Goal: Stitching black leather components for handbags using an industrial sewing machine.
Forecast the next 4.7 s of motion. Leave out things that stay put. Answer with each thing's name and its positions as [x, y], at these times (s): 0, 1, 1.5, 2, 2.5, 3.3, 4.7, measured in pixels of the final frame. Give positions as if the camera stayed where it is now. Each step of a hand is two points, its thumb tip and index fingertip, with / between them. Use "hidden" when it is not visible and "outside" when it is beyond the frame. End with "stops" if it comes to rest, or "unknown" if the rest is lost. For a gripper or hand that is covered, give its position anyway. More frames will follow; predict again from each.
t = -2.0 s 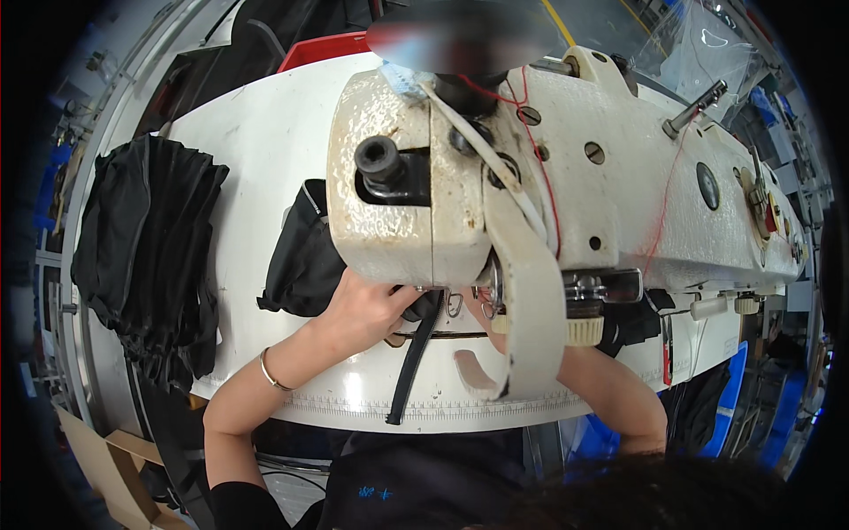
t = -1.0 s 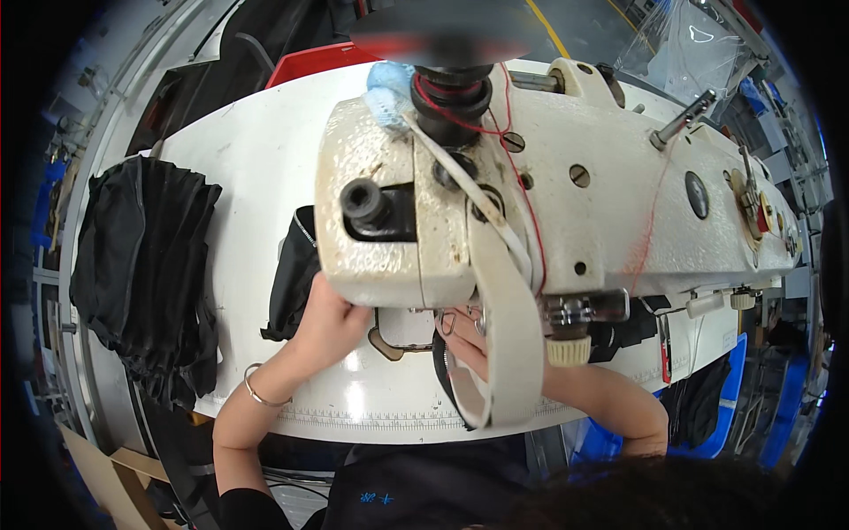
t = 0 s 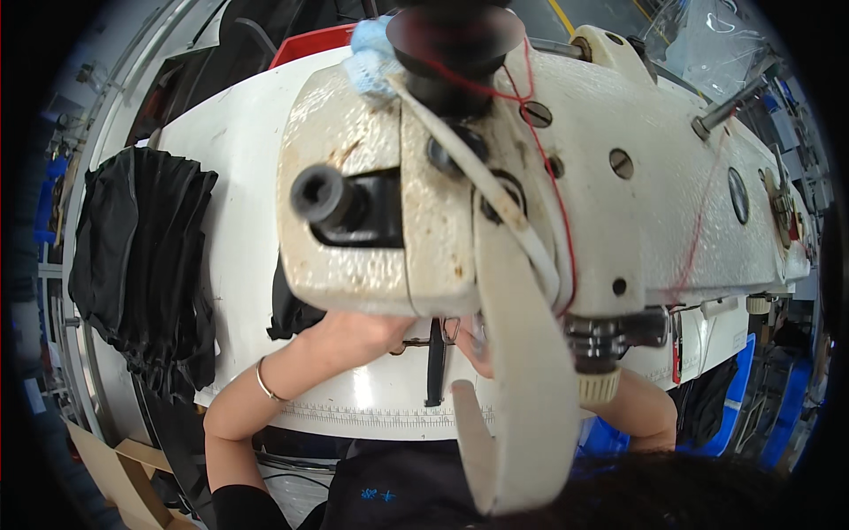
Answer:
black fabric bag panel with label: [289, 313] [360, 331] [370, 339] [368, 339] [369, 346] [321, 316] hidden
black zipper tape: [435, 360] [444, 349] [448, 338] [450, 335] [450, 339] hidden hidden
left hand: [400, 324]/[421, 305] [366, 395]/[392, 369] [413, 415]/[430, 397] [413, 413]/[432, 394] [416, 410]/[437, 392] [393, 322]/[409, 303] [400, 341]/[425, 326]
right hand: [464, 342]/[461, 331] [474, 411]/[461, 400] [477, 415]/[467, 396] [476, 417]/[467, 398] [480, 419]/[468, 399] [467, 347]/[458, 330] [480, 344]/[461, 328]

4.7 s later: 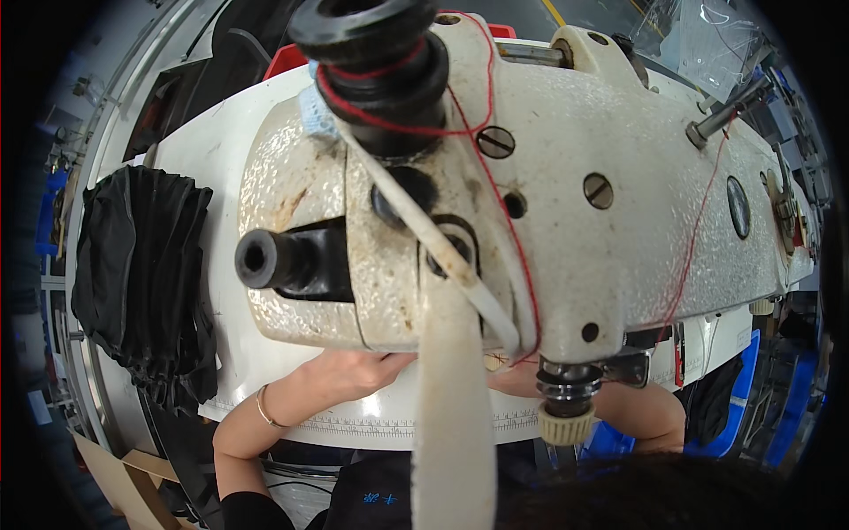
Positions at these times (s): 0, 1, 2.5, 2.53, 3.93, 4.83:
black fabric bag panel with label: hidden [312, 333] [725, 477] [727, 465] [609, 464] [735, 482]
stack of black zippered panels: hidden hidden [664, 446] [664, 446] [585, 455] [724, 489]
left hand: [397, 352]/[421, 337] [399, 344]/[419, 322] [458, 483]/[479, 476] [466, 482]/[492, 480] [543, 444]/[558, 424] [663, 455]/[686, 443]
right hand: [477, 354]/[457, 338] [470, 339]/[455, 326] [688, 464]/[695, 453] [707, 462]/[720, 445] [572, 457]/[580, 478] [726, 497]/[744, 471]

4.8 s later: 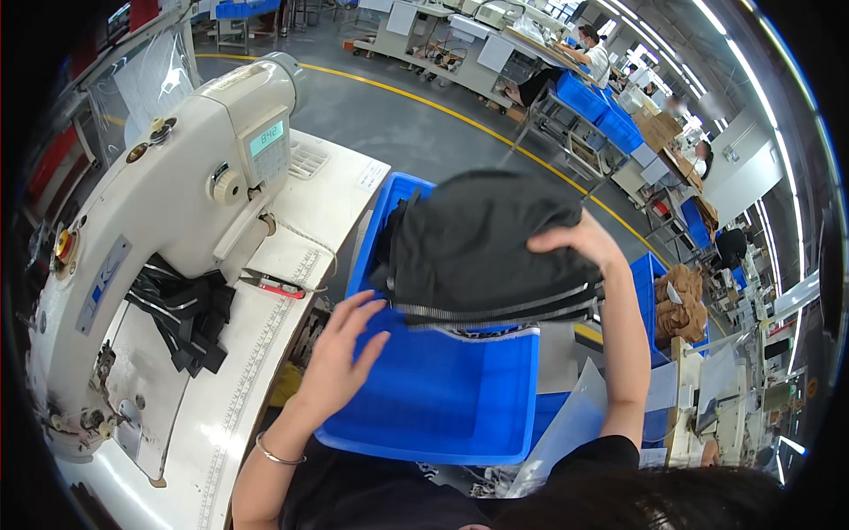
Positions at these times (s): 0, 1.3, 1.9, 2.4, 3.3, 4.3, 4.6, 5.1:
black fabric bag panel with label: [484, 238] [438, 234] [433, 244] [433, 244] hidden hidden hidden hidden
stack of black zippered panels: [484, 258] [439, 254] [433, 240] stops
blue plastic bin: [444, 344] [444, 344] [427, 319] [437, 293] hidden [355, 323] stops
black fabric bag panel with label: hidden hidden hidden hidden hidden [159, 511] [166, 514] outside
left hand: [380, 337]/[380, 305] [426, 254]/[427, 234] [413, 459]/[402, 439] [412, 416]/[407, 385] unknown
right hand: [533, 245]/[522, 207] [446, 268]/[455, 239] [418, 434]/[418, 408] [435, 373]/[449, 374] unknown

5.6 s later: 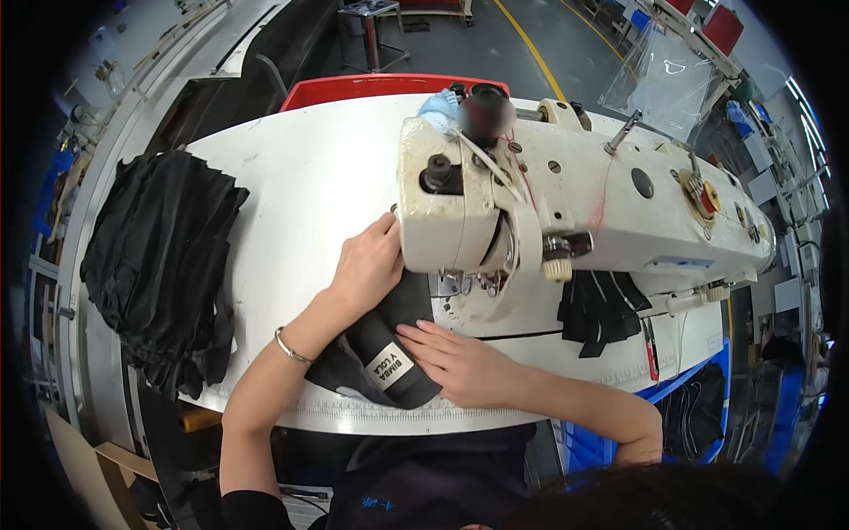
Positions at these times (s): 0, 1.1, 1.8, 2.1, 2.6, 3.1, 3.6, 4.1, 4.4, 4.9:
black fabric bag panel with label: [385, 331] [377, 318] [382, 309] [382, 309] [382, 309] [382, 309] [382, 309] [382, 309] [382, 309] [376, 300]
black zipper tape: hidden hidden hidden hidden hidden [608, 413] [458, 420] [446, 452] [408, 495] [470, 406]
left hand: [410, 254]/[408, 239] [357, 190]/[359, 192] [508, 399]/[515, 393] [560, 274]/[565, 262] [554, 226]/[553, 216] [590, 256]/[585, 251] [437, 408]/[454, 393] [284, 409]/[281, 401] [333, 493]/[333, 491] [425, 375]/[436, 338]
right hand: [438, 384]/[414, 352] [541, 299]/[548, 303] [566, 202]/[565, 199] [576, 205]/[575, 200] [571, 222]/[570, 214] [604, 431]/[599, 389] [461, 447]/[485, 391] [631, 417]/[617, 436] [548, 440]/[601, 405] [474, 420]/[459, 391]

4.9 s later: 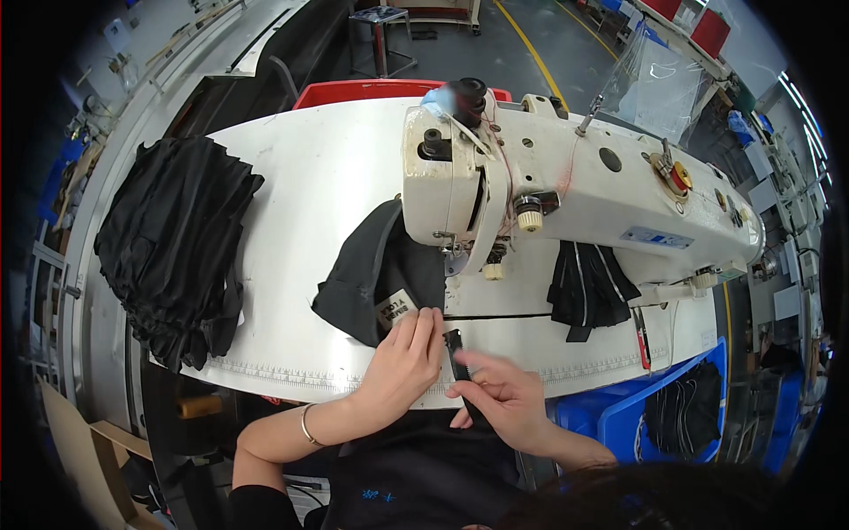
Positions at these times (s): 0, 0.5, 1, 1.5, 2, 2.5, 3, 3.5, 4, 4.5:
black fabric bag panel with label: [378, 276] [350, 222] [320, 244] [319, 239] [319, 244] [329, 243] [329, 247] [342, 243] [346, 237] [325, 239]
black zipper tape: [463, 378] [446, 351] [451, 344] [444, 352] [445, 355] [443, 361] [451, 338] [438, 349] [434, 340] [433, 354]
left hand: [422, 351]/[432, 314] [414, 284]/[413, 273] [407, 314]/[422, 294] [403, 313]/[421, 298] [400, 318]/[420, 306] [409, 319]/[429, 301] [412, 320]/[430, 298] [408, 311]/[435, 284] [412, 304]/[427, 283] [412, 299]/[426, 285]
right hand: [466, 392]/[453, 363] [468, 318]/[453, 297] [450, 339]/[441, 311] [442, 343]/[434, 308] [443, 331]/[435, 321] [444, 344]/[424, 324] [456, 323]/[442, 302] [429, 362]/[438, 313] [466, 320]/[449, 299] [448, 347]/[435, 314]

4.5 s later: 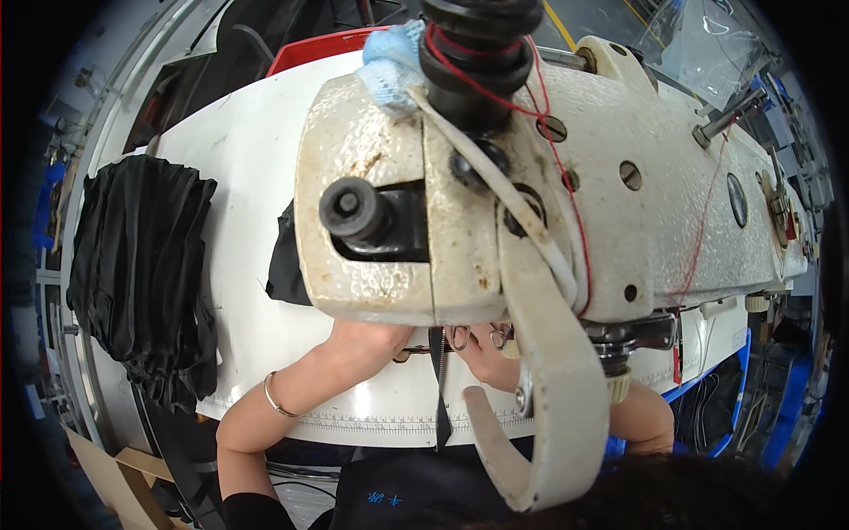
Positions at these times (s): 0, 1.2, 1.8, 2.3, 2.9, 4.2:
black fabric bag panel with label: [287, 262] [302, 246] [335, 315] [321, 340] [325, 343] [359, 345]
black zipper tape: [439, 378] [444, 366] [447, 386] [445, 385] [442, 385] [456, 375]
left hand: [409, 320]/[425, 303] [407, 329]/[407, 307] [418, 355]/[424, 330] [397, 373]/[416, 350] [418, 366]/[434, 344] [372, 438]/[377, 423]
right hand: [456, 369]/[440, 326] [488, 317]/[492, 317] [470, 363]/[463, 348] [467, 383]/[463, 368] [471, 383]/[464, 371] [451, 487]/[446, 436]

